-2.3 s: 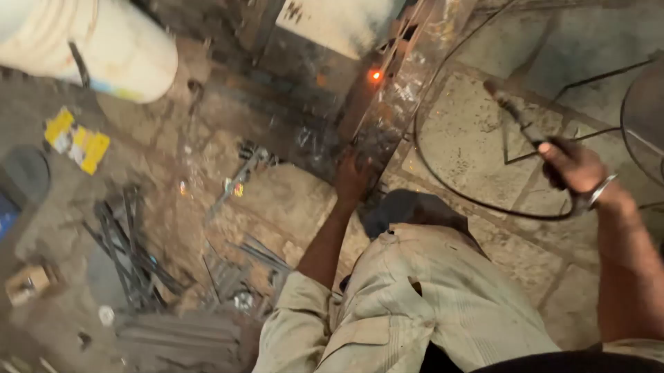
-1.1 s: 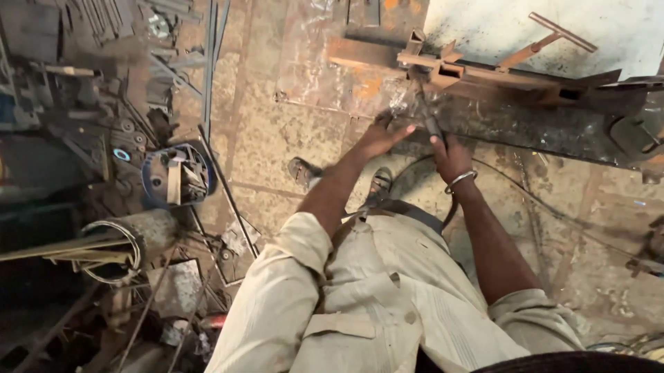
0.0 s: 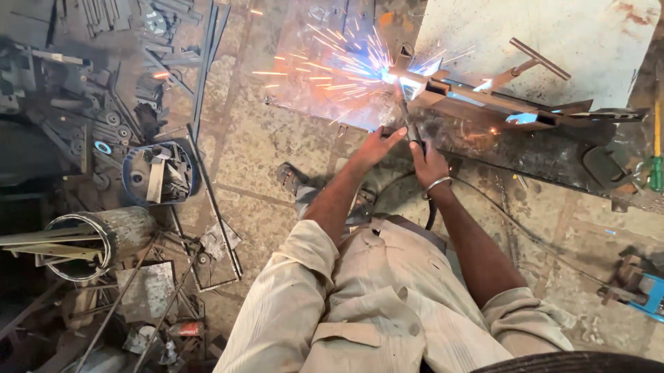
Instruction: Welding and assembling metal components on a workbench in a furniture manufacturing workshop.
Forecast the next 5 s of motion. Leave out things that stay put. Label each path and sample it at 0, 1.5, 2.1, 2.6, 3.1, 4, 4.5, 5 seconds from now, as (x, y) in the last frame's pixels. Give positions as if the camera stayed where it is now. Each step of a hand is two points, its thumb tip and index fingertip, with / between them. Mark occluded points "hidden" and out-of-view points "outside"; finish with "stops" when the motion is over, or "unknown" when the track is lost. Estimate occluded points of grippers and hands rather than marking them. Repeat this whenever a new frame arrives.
welding torch: (412, 128) (409, 126) (408, 125) (411, 120) (408, 116) (410, 113) (410, 113) (430, 152)
left hand: (404, 133)/(380, 125) (403, 132)/(380, 129) (401, 132)/(375, 124) (401, 130)/(376, 124) (405, 132)/(390, 126) (414, 131)/(413, 134) (409, 129)/(411, 131) (382, 105)/(384, 107)
right hand: (413, 144)/(422, 149) (413, 143)/(417, 145) (412, 141)/(416, 143) (417, 135)/(415, 139) (416, 131)/(411, 137) (412, 129)/(408, 137) (412, 126)/(409, 130) (425, 150)/(427, 166)

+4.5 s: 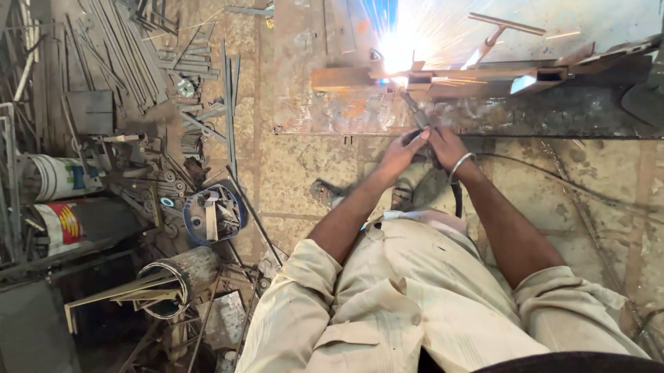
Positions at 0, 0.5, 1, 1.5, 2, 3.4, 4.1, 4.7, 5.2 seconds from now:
welding torch: (419, 117) (443, 151) (626, 217) outside outside outside stops
rusty welding jig with T-handle clamp: (472, 79) (472, 79) (472, 79) (472, 79) (472, 79) (561, 123) (555, 125) (514, 126) (514, 126)
short square steel tube: (377, 59) (377, 59) (393, 89) (443, 65) (428, 120) (455, 126) (482, 112) (485, 102) (497, 89)
left hand: (425, 133)/(430, 134) (395, 113)/(399, 115) (375, 75)/(370, 69) (378, 64)/(387, 63) (357, 120)/(364, 109) (448, 105)/(429, 112) (459, 110)/(443, 116) (443, 107)/(435, 111) (449, 109)/(432, 98)
right hand: (428, 129)/(427, 133) (448, 151)/(454, 166) (649, 235)/outside outside outside (527, 110)/(545, 93) (565, 154)/(578, 142) (524, 167)/(549, 144) (503, 143)/(505, 136)

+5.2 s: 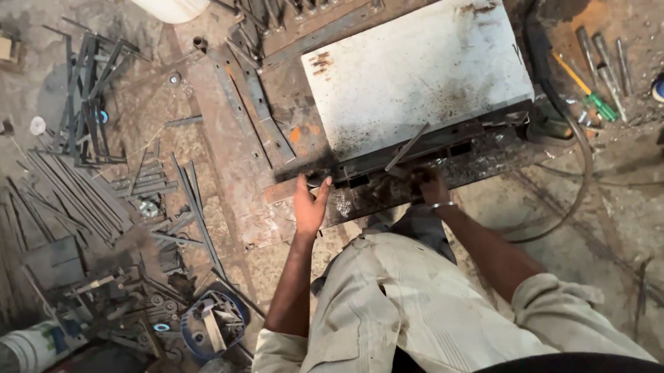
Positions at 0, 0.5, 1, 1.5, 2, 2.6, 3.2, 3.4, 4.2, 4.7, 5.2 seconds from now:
rusty welding jig with T-handle clamp: (407, 161) (407, 161) (407, 161) (407, 161) (407, 161) (413, 150) (413, 123) (408, 125) stops
flat steel bracket with two rods: (405, 148) (405, 148) (405, 148) (405, 148) (405, 148) (409, 142) (417, 144) (417, 151) (404, 43) (384, 48) (397, 40)
short square steel tube: (313, 184) (308, 178) (316, 187) (343, 220) (310, 222) hidden hidden hidden hidden hidden hidden
left hand: (329, 179)/(314, 172) (324, 173)/(298, 167) (328, 180)/(317, 176) (327, 206)/(342, 212) (294, 218)/(299, 213) (392, 146)/(382, 141) (402, 150)/(394, 147) (404, 165)/(405, 158) (385, 65)/(387, 65) (342, 119)/(327, 125) (347, 118)/(334, 126)
right hand: (412, 174)/(412, 167) (457, 169)/(457, 165) (526, 115)/(541, 98) (528, 140)/(526, 142) (552, 112)/(551, 113) (436, 136)/(432, 127) (442, 129)/(438, 119) (438, 152)/(437, 143) (452, 47)/(452, 35) (470, 94)/(471, 62) (475, 93)/(477, 61)

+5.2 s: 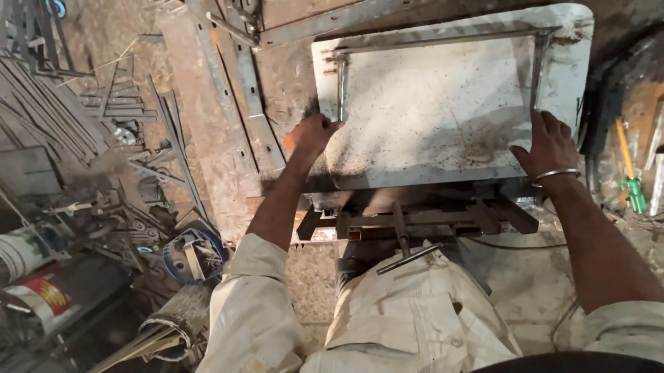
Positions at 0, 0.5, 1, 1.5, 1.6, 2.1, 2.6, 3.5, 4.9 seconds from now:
rusty welding jig with T-handle clamp: (402, 220) (402, 220) (402, 220) (402, 220) (402, 220) (402, 220) (402, 220) (402, 220) (385, 167)
flat steel bracket with two rods: (441, 38) (418, 48) (422, 43) (420, 33) (429, 32) (441, 30) (440, 37) (420, 121) hidden
left hand: (343, 125)/(325, 127) (335, 123)/(322, 126) (333, 125)/(325, 130) (337, 117)/(325, 121) (341, 120)/(328, 122) (349, 120)/(336, 119) (352, 115)/(338, 114) (330, 72)/(323, 81) (412, 156)/(390, 131)
right hand: (512, 150)/(536, 109) (510, 121)/(523, 102) (517, 93)/(526, 96) (519, 91)/(530, 92) (525, 100)/(537, 87) (528, 123)/(546, 94) (532, 99)/(551, 94) (553, 79)/(572, 85) unknown

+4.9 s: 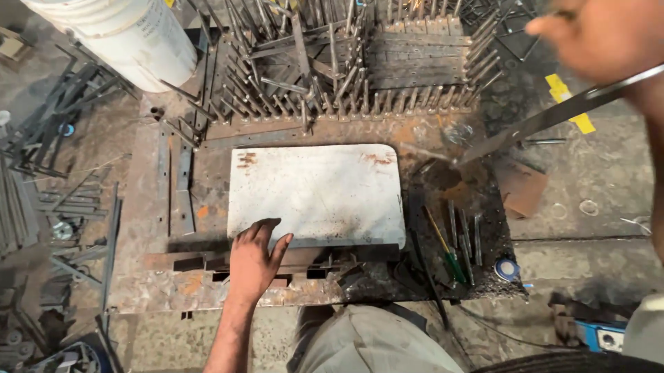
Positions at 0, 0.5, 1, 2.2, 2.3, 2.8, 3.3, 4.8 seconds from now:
rusty welding jig with T-handle clamp: (278, 264) (292, 237) (297, 230) (306, 227) (305, 228) (318, 264) stops
flat steel bracket with two rods: (560, 112) (499, 31) outside outside outside hidden hidden hidden
flat steel bar with holes: (174, 184) (174, 184) (174, 184) (174, 184) (174, 184) (174, 184) (184, 207) (190, 217)
left hand: (288, 237)/(275, 222) (295, 209)/(284, 220) (303, 195)/(295, 202) (315, 191)/(305, 202) (315, 194)/(302, 207) (281, 239)/(274, 222) (163, 251)/(169, 252) (182, 267)/(188, 268)

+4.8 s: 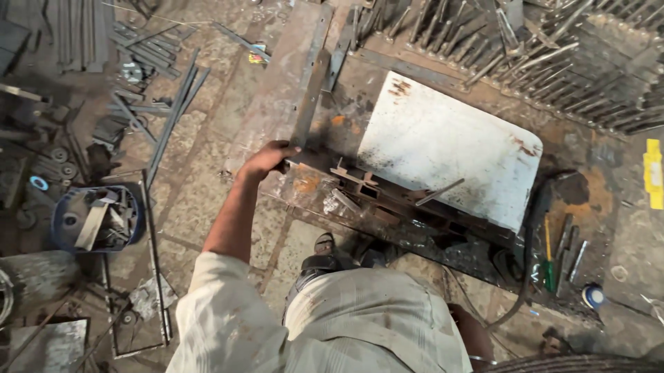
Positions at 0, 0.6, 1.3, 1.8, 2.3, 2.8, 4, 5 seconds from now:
flat steel bar with holes: (309, 104) (314, 128) (297, 138) (314, 90) (476, 215) (493, 206) (341, 43) (327, 38)
left hand: (299, 150)/(297, 154) (310, 172)/(313, 177) (289, 179)/(295, 183) (297, 186)/(299, 192) (428, 234)/(427, 238) (459, 153)/(443, 181) (313, 83)/(305, 109) (305, 77)/(300, 86)
right hand: (443, 321)/(446, 306) (441, 304)/(441, 292) (439, 298)/(442, 286) (464, 269)/(468, 260) (548, 230)/(550, 219) (610, 228)/(577, 210) (537, 125)/(510, 77) (565, 251)/(553, 242)

